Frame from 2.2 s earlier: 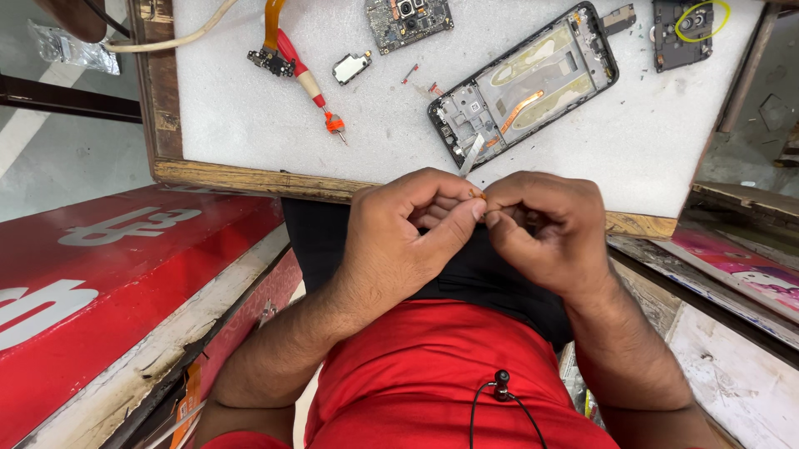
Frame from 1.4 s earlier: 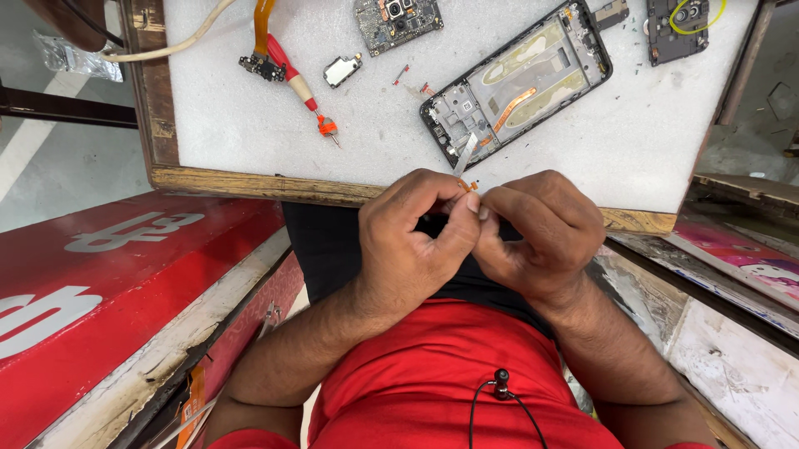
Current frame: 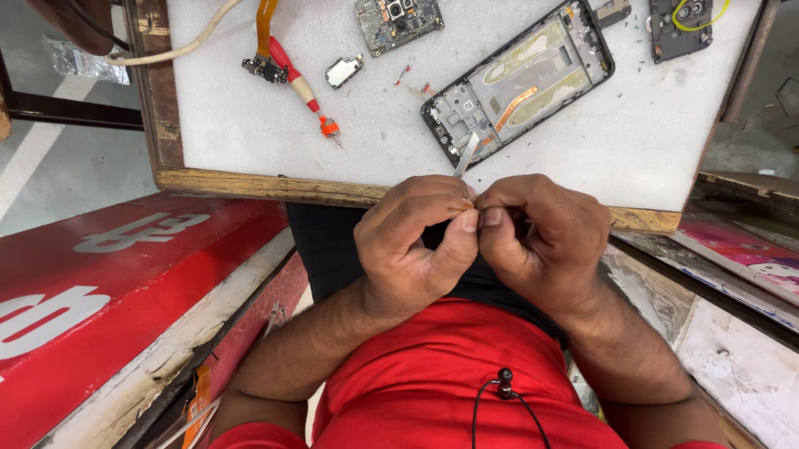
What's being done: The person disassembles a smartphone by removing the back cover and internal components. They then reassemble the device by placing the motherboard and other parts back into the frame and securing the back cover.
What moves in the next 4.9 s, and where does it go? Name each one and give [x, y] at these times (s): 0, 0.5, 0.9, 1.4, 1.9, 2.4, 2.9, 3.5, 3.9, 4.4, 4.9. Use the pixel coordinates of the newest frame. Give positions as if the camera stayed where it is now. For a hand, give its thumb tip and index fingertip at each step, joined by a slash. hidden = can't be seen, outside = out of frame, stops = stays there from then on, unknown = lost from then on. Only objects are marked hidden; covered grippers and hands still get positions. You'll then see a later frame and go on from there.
small orange flex cable: [471, 200] [426, 201] [465, 202] [502, 172] [498, 176] [513, 169] [502, 175] [488, 182] [494, 202] [494, 203] [500, 194]
left hand: [475, 214]/[462, 208] [438, 207]/[429, 202] [465, 216]/[454, 214] [482, 212]/[476, 184] [487, 205]/[474, 190] [482, 196]/[481, 182] [452, 180]/[445, 170] [456, 195]/[456, 192] [481, 222]/[473, 209] [487, 211]/[481, 201] [494, 218]/[488, 202]
right hand: [489, 200]/[492, 204] [595, 174]/[577, 195] [481, 223]/[485, 211] [495, 195]/[494, 194] [493, 190]/[496, 192] [499, 188]/[494, 187] [509, 190]/[505, 197] [529, 212]/[524, 182] [516, 192]/[516, 191] [517, 199]/[509, 192] [509, 201]/[509, 195]

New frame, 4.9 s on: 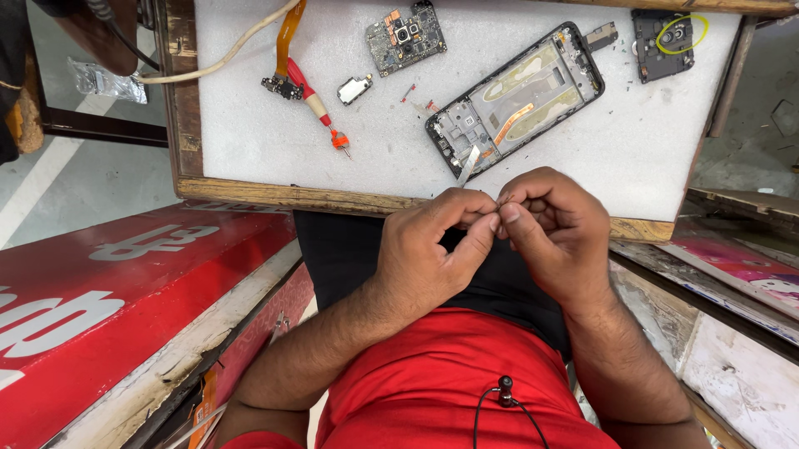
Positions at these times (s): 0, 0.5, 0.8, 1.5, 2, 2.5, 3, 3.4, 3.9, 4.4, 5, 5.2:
black and silver phone frame: [514, 101] [514, 101] [514, 101] [514, 101] [514, 101] [514, 101] [512, 143] [518, 112] [503, 89] [512, 80] [517, 76] [517, 76]
thin metal blade: [468, 167] [468, 167] [468, 167] [466, 164] [392, 145] [390, 148] [387, 151] [385, 153] [385, 153] [385, 153] [400, 153] [417, 153]
small orange flex cable: [501, 200] [443, 130] [410, 92] [393, 95] stops
left hand: [495, 221]/[490, 206] [448, 179]/[444, 163] [405, 108]/[398, 101] [472, 181]/[446, 171] [395, 160]/[385, 143] [472, 188]/[462, 122] [453, 198]/[455, 142] [429, 156]/[408, 65] [468, 149]/[455, 84] [346, 149]/[334, 125] [398, 165]/[390, 148] [456, 178]/[461, 153]
right hand: [509, 208]/[510, 202] [522, 191]/[527, 178] [637, 148]/[624, 170] [608, 157]/[604, 155] [612, 155]/[606, 164] [602, 158]/[601, 151] [628, 155]/[654, 117] [591, 168]/[602, 134] [516, 189]/[530, 151] [515, 179]/[520, 154] [517, 174]/[524, 159] [517, 177]/[531, 147]

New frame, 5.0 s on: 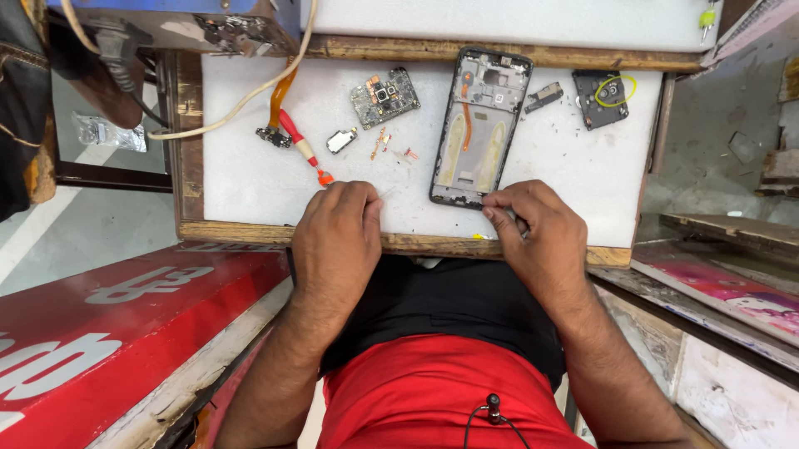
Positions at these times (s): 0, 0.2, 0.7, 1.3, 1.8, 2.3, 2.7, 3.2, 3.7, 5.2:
thin metal blade: [382, 196] [397, 196] [433, 196] [475, 195] hidden hidden hidden hidden hidden hidden
left hand: [382, 205]/[374, 191] [434, 215]/[436, 193] [464, 216]/[466, 194] [464, 208]/[463, 191] [468, 207]/[467, 191] [468, 209]/[467, 193] [469, 210]/[468, 194] [471, 209]/[470, 196] [475, 207]/[471, 198] [467, 203]/[466, 200]
right hand: [488, 209]/[493, 196] [489, 212]/[499, 186] [489, 214]/[498, 179] [489, 214]/[498, 179] [488, 215]/[492, 184] [487, 212]/[491, 185] [491, 201]/[492, 188] [498, 196]/[493, 186] stops

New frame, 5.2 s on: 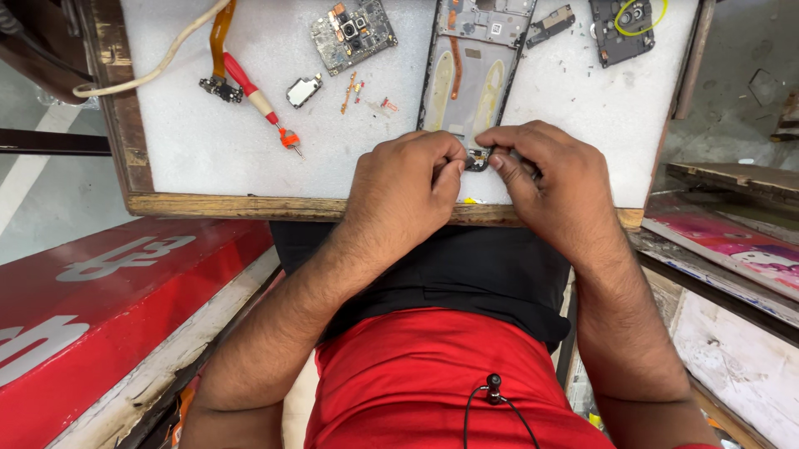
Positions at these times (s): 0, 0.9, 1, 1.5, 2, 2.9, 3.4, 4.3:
black and silver phone frame: [474, 70] [475, 71] [475, 71] [476, 77] [479, 71] [466, 83] [491, 103] [507, 123]
thin metal blade: hidden [456, 163] [458, 163] [458, 167] [460, 158] [493, 245] [500, 308] [430, 209]
left hand: [457, 166]/[456, 162] [447, 168]/[443, 158] [447, 168]/[444, 158] [445, 171]/[444, 162] [443, 158]/[439, 149] [473, 239]/[469, 224] [471, 301]/[472, 284] [425, 201]/[425, 201]
right hand: [492, 156]/[486, 137] [489, 172]/[487, 150] [486, 172]/[484, 150] [485, 168]/[483, 152] [474, 182]/[482, 163] [491, 201]/[494, 182] [506, 240]/[505, 212] [520, 241]/[489, 177]

